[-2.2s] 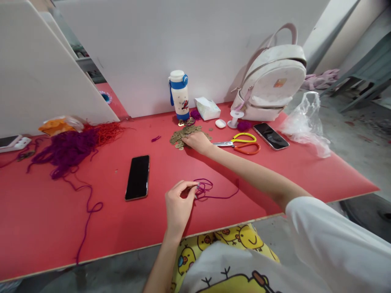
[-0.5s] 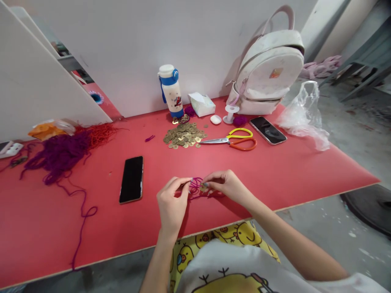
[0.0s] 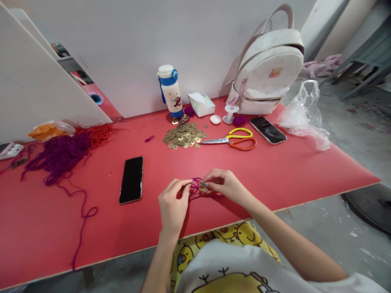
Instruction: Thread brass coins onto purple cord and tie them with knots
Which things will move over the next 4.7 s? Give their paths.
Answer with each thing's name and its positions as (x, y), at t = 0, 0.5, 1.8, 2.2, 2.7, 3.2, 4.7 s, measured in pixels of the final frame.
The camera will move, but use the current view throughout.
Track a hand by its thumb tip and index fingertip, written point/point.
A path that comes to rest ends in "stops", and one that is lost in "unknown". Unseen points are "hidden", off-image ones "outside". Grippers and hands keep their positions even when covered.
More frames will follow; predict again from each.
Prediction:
brass coin: (203, 188) (202, 190) (200, 190) (199, 192) (200, 192) (203, 189) (205, 176)
left hand: (188, 183)/(193, 184) (190, 187)/(194, 185) (189, 185)/(192, 184) (188, 186)/(191, 185) (188, 186)/(191, 185) (189, 188)/(192, 187) (181, 194)/(183, 185)
right hand: (204, 185)/(202, 185) (200, 187)/(202, 186) (199, 188)/(205, 188) (199, 192)/(196, 189) (200, 192)/(201, 192) (204, 188)/(205, 189) (239, 148)/(242, 150)

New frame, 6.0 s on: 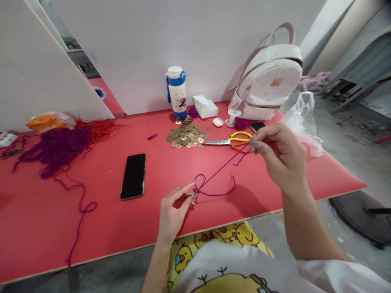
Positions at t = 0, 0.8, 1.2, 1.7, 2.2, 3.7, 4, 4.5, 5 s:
purple cord with tied coins: (202, 186) (202, 185) (200, 181) (194, 178) (195, 177) (206, 186) stops
brass coin: (196, 190) (193, 191) (192, 185) (178, 181) (178, 180) (197, 184) stops
left hand: (192, 195)/(194, 183) (192, 191)/(194, 190) (192, 186)/(191, 184) (178, 182)/(177, 180) (177, 181)/(177, 179) (196, 186)/(192, 180) (196, 186)/(191, 179) stops
right hand: (254, 141)/(253, 141) (251, 132)/(252, 133) (212, 178)/(205, 176) (315, 154)/(308, 172) (327, 140)/(322, 149) (203, 182)/(198, 185) (204, 181)/(197, 178) (205, 182)/(201, 183) (203, 182)/(198, 184)

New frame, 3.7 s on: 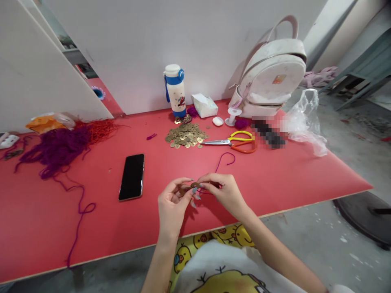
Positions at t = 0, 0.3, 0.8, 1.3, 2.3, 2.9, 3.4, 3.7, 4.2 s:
purple cord with tied coins: (204, 188) (204, 188) (204, 189) (204, 190) (203, 191) (195, 185) (201, 187) (205, 186) (204, 190)
brass coin: (195, 186) (195, 185) (195, 186) (196, 186) (196, 187) (184, 189) (196, 188) (200, 187) (202, 195)
left hand: (194, 188)/(190, 181) (194, 189)/(189, 181) (194, 188)/(187, 178) (196, 188)/(188, 178) (195, 189)/(188, 180) (181, 192)/(178, 182) (195, 193)/(191, 185) (193, 192)/(189, 186) (205, 202)/(208, 194)
right hand: (202, 183)/(197, 186) (202, 183)/(195, 180) (203, 183)/(199, 185) (202, 184)/(197, 186) (201, 179)/(199, 183) (331, 142)/(331, 146) (199, 195)/(194, 183) (210, 181)/(211, 194) (205, 181)/(215, 196)

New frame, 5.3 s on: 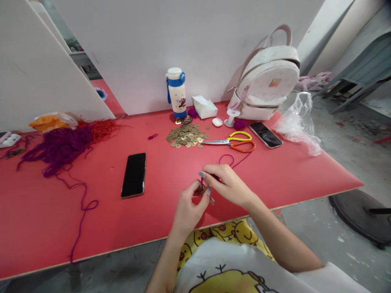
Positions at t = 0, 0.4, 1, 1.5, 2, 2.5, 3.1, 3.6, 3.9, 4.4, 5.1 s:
purple cord with tied coins: (202, 182) (202, 181) (203, 179) (205, 185) (205, 190) (203, 183) (200, 183) (200, 186) stops
left hand: (209, 188)/(208, 195) (197, 181)/(210, 189) (202, 183)/(208, 185) (196, 188)/(199, 184) (192, 192)/(195, 190) (171, 195)/(175, 196) (184, 192)/(187, 177) (191, 190)/(194, 190) (194, 192)/(198, 192) (192, 193)/(196, 194) (189, 191)/(194, 191)
right hand: (202, 173)/(213, 184) (203, 172)/(214, 184) (206, 169)/(216, 181) (210, 180)/(220, 193) (210, 179)/(210, 185) (258, 152)/(260, 165) (217, 169)/(216, 172) (200, 166)/(197, 163) (190, 146)/(181, 143) (181, 145)/(175, 144) (200, 160)/(200, 162)

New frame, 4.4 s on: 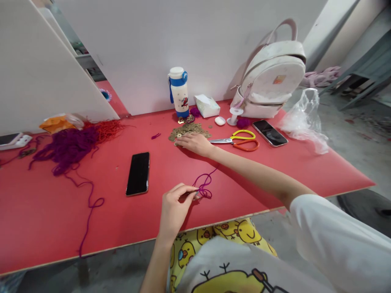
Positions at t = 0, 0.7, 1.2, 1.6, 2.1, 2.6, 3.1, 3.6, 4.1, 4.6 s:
purple cord with tied coins: (203, 186) (203, 185) (204, 185) (203, 186) (203, 180) (204, 182) (204, 185) (204, 185) (207, 182) (210, 180)
brass coin: hidden (204, 160) (210, 179) (210, 182) (206, 187) (206, 188) (206, 182) (208, 181) (211, 180) (213, 181)
left hand: (194, 191)/(199, 192) (192, 189)/(197, 189) (196, 187)/(202, 187) (196, 186)/(201, 186) (199, 186)/(203, 187) (198, 187)/(202, 186) (198, 187)/(202, 187) (198, 186)/(202, 187) (201, 185)/(205, 186) (203, 183)/(208, 185)
right hand: (184, 144)/(178, 143) (202, 159)/(202, 161) (209, 177)/(212, 181) (209, 179)/(211, 183) (211, 189)/(204, 186) (208, 187)/(207, 188) (209, 181)/(206, 184) (209, 180)/(211, 183) (214, 176)/(213, 182) (216, 178)/(219, 184)

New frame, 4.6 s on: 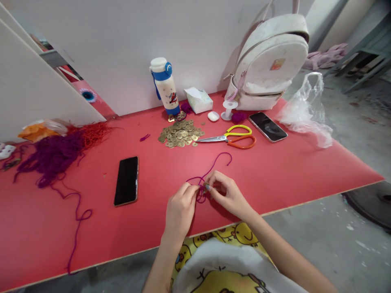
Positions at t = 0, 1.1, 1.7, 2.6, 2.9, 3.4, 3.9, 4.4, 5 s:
purple cord with tied coins: (201, 186) (199, 189) (202, 193) (198, 196) (198, 187) (197, 187) (198, 189) (196, 191) (205, 199)
brass coin: (205, 188) (211, 191) (209, 189) (192, 213) (192, 204) (190, 192) (188, 192) (184, 190) (198, 196)
left hand: (195, 189)/(200, 191) (191, 194)/(195, 186) (190, 196)/(186, 177) (196, 202)/(201, 203) (193, 199)/(194, 200) (188, 194)/(189, 192) (187, 196)/(186, 196) (183, 194)/(183, 194) (195, 198)/(196, 199)
right hand: (207, 186)/(211, 191) (210, 186)/(212, 189) (262, 150)/(253, 160) (371, 68)/(335, 98) (263, 100)/(257, 97) (190, 214)/(191, 207) (288, 159)/(270, 173) (334, 141)/(336, 131) (229, 181)/(226, 181)

